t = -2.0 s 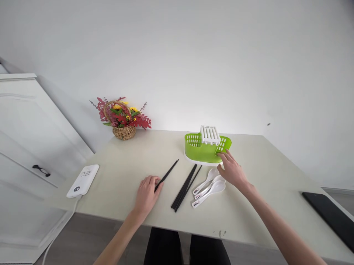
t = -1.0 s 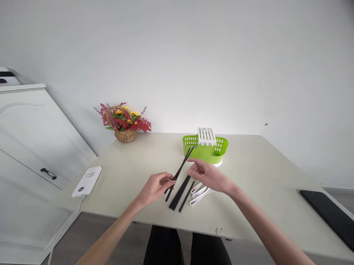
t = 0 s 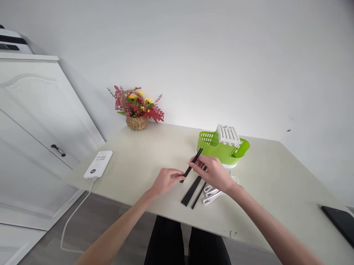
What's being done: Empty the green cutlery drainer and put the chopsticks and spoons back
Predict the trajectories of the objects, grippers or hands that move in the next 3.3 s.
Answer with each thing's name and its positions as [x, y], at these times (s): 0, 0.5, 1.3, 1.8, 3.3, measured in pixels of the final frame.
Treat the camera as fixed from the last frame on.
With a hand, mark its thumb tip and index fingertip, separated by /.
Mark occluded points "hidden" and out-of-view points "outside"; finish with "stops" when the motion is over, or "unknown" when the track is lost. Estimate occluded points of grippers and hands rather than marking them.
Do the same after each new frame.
pair of black chopsticks: [191, 166] [203, 150] [211, 130] [214, 128] [214, 128]
pair of black chopsticks: [192, 189] [192, 189] [192, 189] [192, 189] [189, 169]
left hand: [187, 178]/[187, 178] [183, 170]/[183, 168] [172, 151]/[173, 157] [173, 153]/[174, 158] [186, 172]/[185, 173]
right hand: [190, 162]/[192, 166] [211, 136]/[216, 148] [212, 116]/[217, 123] [221, 125]/[218, 121] [258, 191]/[252, 192]

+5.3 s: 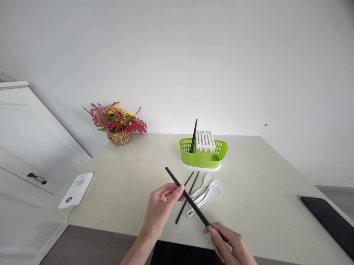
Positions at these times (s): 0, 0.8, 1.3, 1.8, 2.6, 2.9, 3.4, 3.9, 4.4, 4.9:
pair of black chopsticks: [189, 199] [186, 130] [191, 135] stops
pair of black chopsticks: [188, 190] [188, 190] [188, 190] [188, 190] [177, 177] [179, 164] [178, 167] [212, 188] stops
left hand: [184, 184]/[184, 192] [187, 124]/[185, 124] [195, 132]/[192, 132] [184, 168]/[182, 168] [174, 181]/[175, 183] [182, 166]/[181, 166] [181, 169]/[178, 168] [212, 181]/[210, 181] [220, 184]/[216, 183] [214, 182]/[214, 182]

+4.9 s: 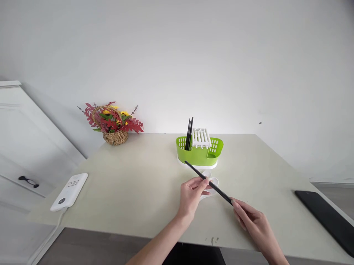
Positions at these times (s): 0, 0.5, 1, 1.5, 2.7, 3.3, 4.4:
pair of black chopsticks: [209, 183] [182, 157] [178, 130] [185, 134] stops
white soup spoon: [202, 196] [202, 196] [202, 196] [202, 196] [202, 197] [203, 142] [187, 149]
left hand: [210, 178]/[209, 179] [182, 155]/[181, 155] [182, 128]/[178, 129] [189, 134]/[185, 136] [153, 162]/[154, 166] stops
right hand: [233, 204]/[228, 204] [237, 203]/[236, 213] [234, 200]/[229, 204] [233, 197]/[228, 202] [211, 189]/[215, 198] [213, 133]/[219, 140] [194, 152]/[189, 146]

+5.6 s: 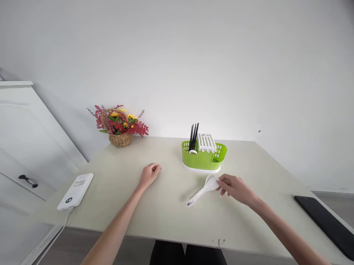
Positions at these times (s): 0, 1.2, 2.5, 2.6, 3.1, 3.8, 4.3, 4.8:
white soup spoon: [204, 190] [183, 148] [186, 148] stops
white soup spoon: [209, 179] [209, 179] [209, 179] [203, 187] [188, 200] [174, 127] [185, 140] [185, 142]
left hand: [160, 166]/[161, 171] [158, 166]/[160, 171] [160, 168]/[161, 173] [161, 169]/[162, 175] [194, 190]/[189, 194] [177, 125]/[172, 128] [186, 140]/[183, 140] [183, 145]/[185, 146]
right hand: [217, 179]/[218, 186] [188, 147]/[189, 152] [215, 179]/[218, 181] [212, 178]/[214, 182] [192, 179]/[194, 188] [220, 190]/[217, 191] stops

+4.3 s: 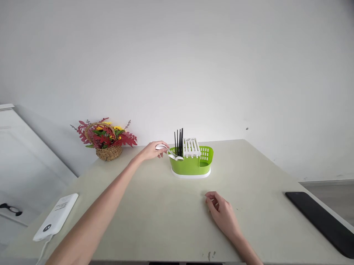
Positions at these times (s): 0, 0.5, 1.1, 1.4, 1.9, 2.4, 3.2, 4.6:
white soup spoon: [167, 150] [169, 152] [173, 150] [174, 150] [175, 150] [169, 147] [165, 144] [169, 154]
left hand: [170, 149]/[169, 149] [169, 155]/[172, 155] [169, 153]/[171, 151] [171, 146]/[171, 144] [173, 148]/[177, 146] [164, 146]/[168, 144] [159, 139]/[164, 137] [187, 173]/[174, 154]

